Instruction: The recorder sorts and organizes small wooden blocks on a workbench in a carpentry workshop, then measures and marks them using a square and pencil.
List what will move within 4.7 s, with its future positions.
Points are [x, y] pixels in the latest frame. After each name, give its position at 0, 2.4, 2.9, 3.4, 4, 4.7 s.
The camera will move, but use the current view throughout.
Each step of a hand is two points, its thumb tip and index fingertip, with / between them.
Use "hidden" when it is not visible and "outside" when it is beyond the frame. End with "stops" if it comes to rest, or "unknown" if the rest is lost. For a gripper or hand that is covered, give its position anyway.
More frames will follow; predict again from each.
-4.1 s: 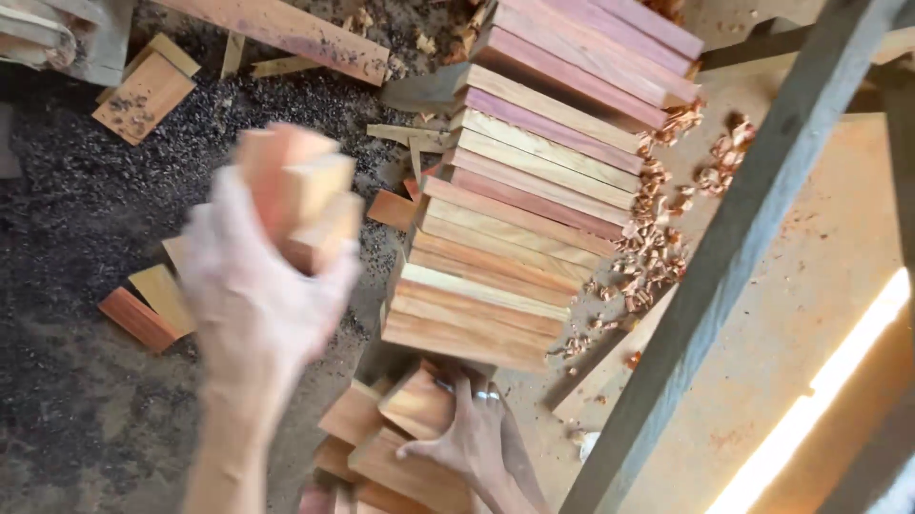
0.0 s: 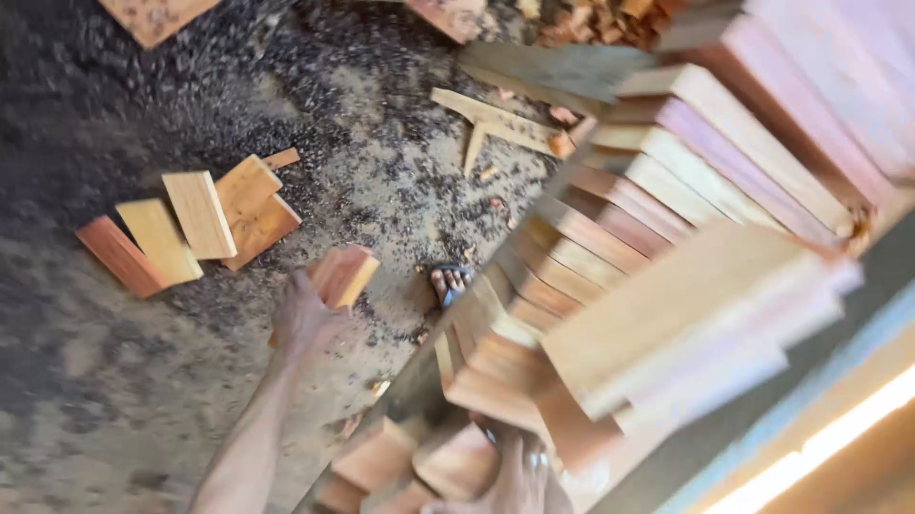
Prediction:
bunch of cream and red boards: [693, 331] hidden hidden [634, 297] [654, 327] [654, 327]
bunch of small reddish blocks: [340, 277] hidden hidden hidden outside outside
brown wooden block: hidden [701, 67] [625, 102] [826, 78] outside outside
right hand: outside/[473, 453] [758, 156]/[741, 153] [614, 107]/[619, 125] [790, 124]/[811, 126] outside outside/[476, 432]

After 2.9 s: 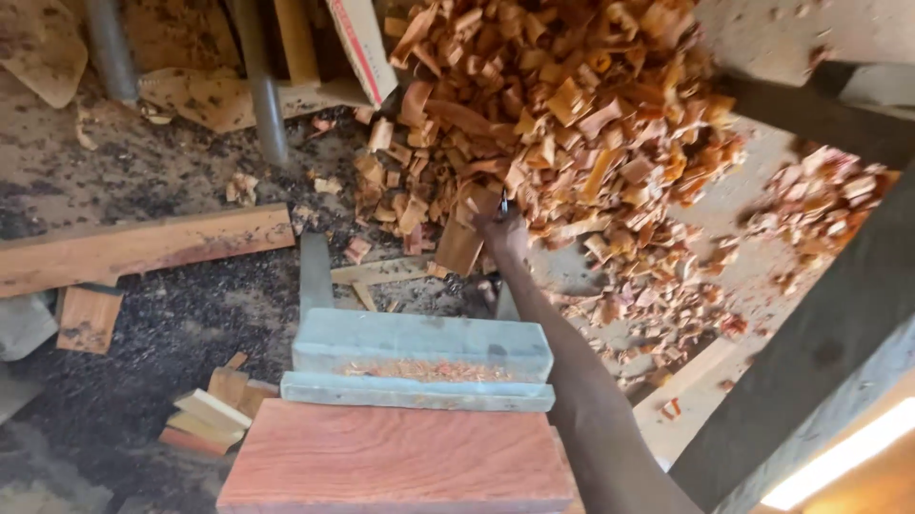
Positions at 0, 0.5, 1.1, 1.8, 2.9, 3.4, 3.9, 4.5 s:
brown wooden block: [465, 228] [592, 256] outside outside outside hidden hidden outside
pair of tan and pale blocks: [89, 317] [89, 317] [89, 317] [89, 317] [89, 317] [82, 288] [191, 367] outside
right hand: [471, 215]/[493, 217] [618, 251]/[646, 245] outside outside outside unknown

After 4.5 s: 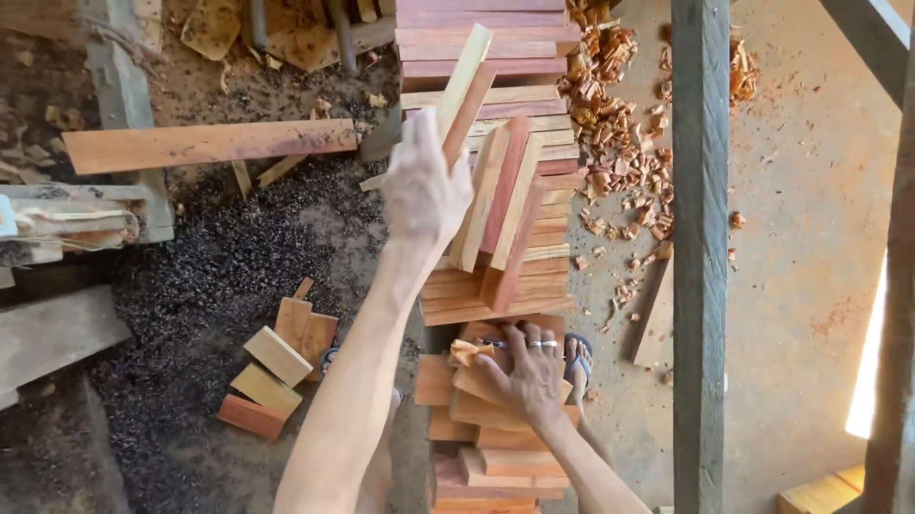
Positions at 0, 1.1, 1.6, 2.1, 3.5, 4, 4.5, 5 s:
brown wooden block: [503, 388] hidden hidden hidden [523, 391] [520, 395] [517, 399] [513, 404]
pair of tan and pale blocks: [463, 97] hidden hidden hidden hidden hidden hidden [478, 144]
bunch of tan and orange blocks: [293, 343] [301, 334] [323, 347] [320, 357] hidden hidden hidden [456, 76]
pair of red and yellow blocks: [257, 404] [257, 404] [257, 404] [257, 404] [257, 404] [260, 411] [269, 390] [345, 421]
left hand: [464, 157]/[431, 113] [292, 339]/[249, 337] [323, 355]/[300, 347] [329, 355]/[302, 338] [270, 349]/[253, 356] [260, 409]/[243, 435] [283, 383]/[252, 397] [376, 439]/[359, 400]

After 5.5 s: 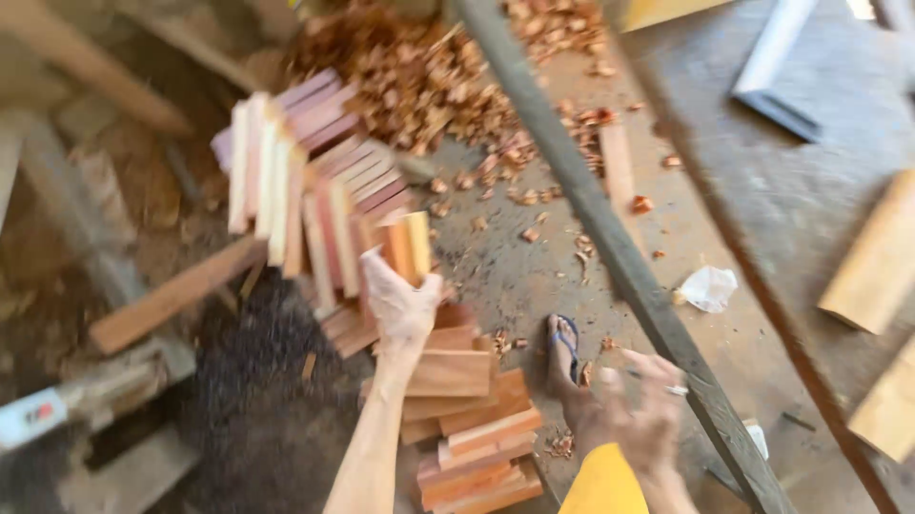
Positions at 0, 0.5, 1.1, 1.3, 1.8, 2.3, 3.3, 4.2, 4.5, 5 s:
pair of red and yellow blocks: [406, 250] [381, 247] [382, 271] stops
metal try square: [772, 69] [772, 69] [772, 69] [772, 69] [772, 69] [772, 69] [759, 76] outside hidden outside
black pen: hidden [887, 214] [905, 210] [914, 211] outside outside hidden outside hidden outside
orange-brown wooden board: [875, 254] [875, 254] [875, 254] [875, 254] [884, 263] outside outside stops
left hand: [427, 271]/[382, 248] [418, 255]/[378, 216] [573, 95]/[526, 53] outside outside outside outside outside outside outside
right hand: [607, 370]/[625, 348] [848, 232]/[898, 206] [891, 223]/[914, 197] [904, 227]/outside [889, 225]/outside outside outside/[809, 6] outside unknown

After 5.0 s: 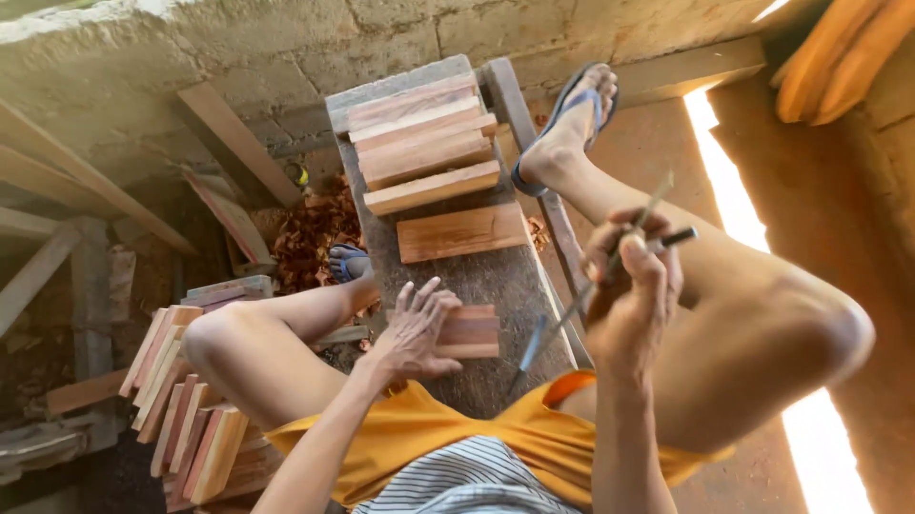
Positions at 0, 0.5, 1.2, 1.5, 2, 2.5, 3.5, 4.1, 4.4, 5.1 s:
metal try square: [572, 307] [530, 204] [254, 198] [306, 188] [352, 196] [277, 203] [317, 176] [340, 170] [341, 160] [340, 184]
black pen: [672, 238] [642, 176] [454, 218] [454, 213] [457, 184] [466, 132] [439, 145] [498, 168] [501, 172] [506, 172]
orange-brown wooden board: [462, 231] [462, 231] [453, 231] [448, 225] [443, 192] [426, 119] [421, 195] [428, 190] stops
stack of striped short blocks: [457, 331] [435, 315] stops
left hand: [457, 364]/[453, 300] [495, 334]/[514, 289] [343, 242]/[318, 233] [389, 238]/[348, 228] [412, 247]/[380, 239] [362, 228]/[343, 231] [386, 213]/[356, 196] [384, 209]/[361, 202] [380, 204]/[358, 210] [372, 209]/[358, 219]
right hand: [630, 242]/[619, 222] [598, 185]/[585, 180] [461, 247]/[460, 194] [426, 240]/[452, 213] [431, 193]/[447, 192] [445, 135]/[444, 119] [447, 146]/[433, 135] [495, 172]/[489, 146] [496, 177]/[489, 154] [480, 175]/[479, 158]

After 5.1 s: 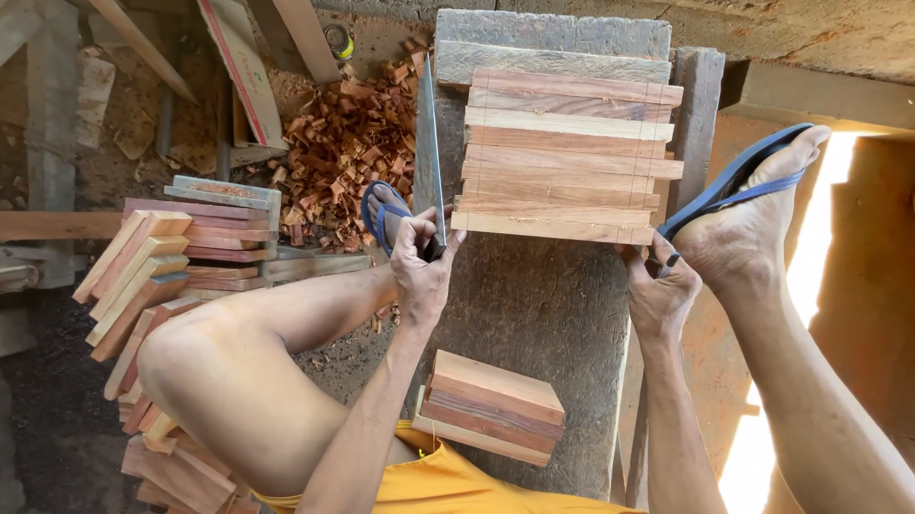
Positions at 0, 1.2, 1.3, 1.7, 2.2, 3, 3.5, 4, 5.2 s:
metal try square: [430, 178] [450, 185] [449, 183] [448, 180] [437, 181] [670, 229] [638, 211] [607, 181] [604, 186]
black pen: [668, 263] [679, 270] [677, 268] [673, 258] [684, 264] [731, 345] [693, 328] [646, 287] [653, 277]
orange-brown wooden board: [552, 228] [563, 236] [562, 234] [564, 233] [570, 234] [605, 215] stops
pale wooden board: [552, 213] [555, 220] [553, 218] [556, 217] [572, 220] stops
left hand: [463, 231]/[439, 236] [478, 237]/[444, 247] [478, 236]/[445, 247] [476, 237]/[445, 243] [464, 239]/[441, 236] [568, 268]/[594, 227] [564, 241]/[596, 223] [573, 273]/[612, 237] [564, 266]/[594, 240]
right hand: [627, 243]/[636, 219] [644, 252]/[664, 222] [643, 252]/[658, 224] [648, 252]/[653, 226] [656, 255]/[671, 222] [679, 317]/[671, 312] [642, 303]/[634, 301] [604, 265]/[595, 266] [614, 257]/[601, 259]

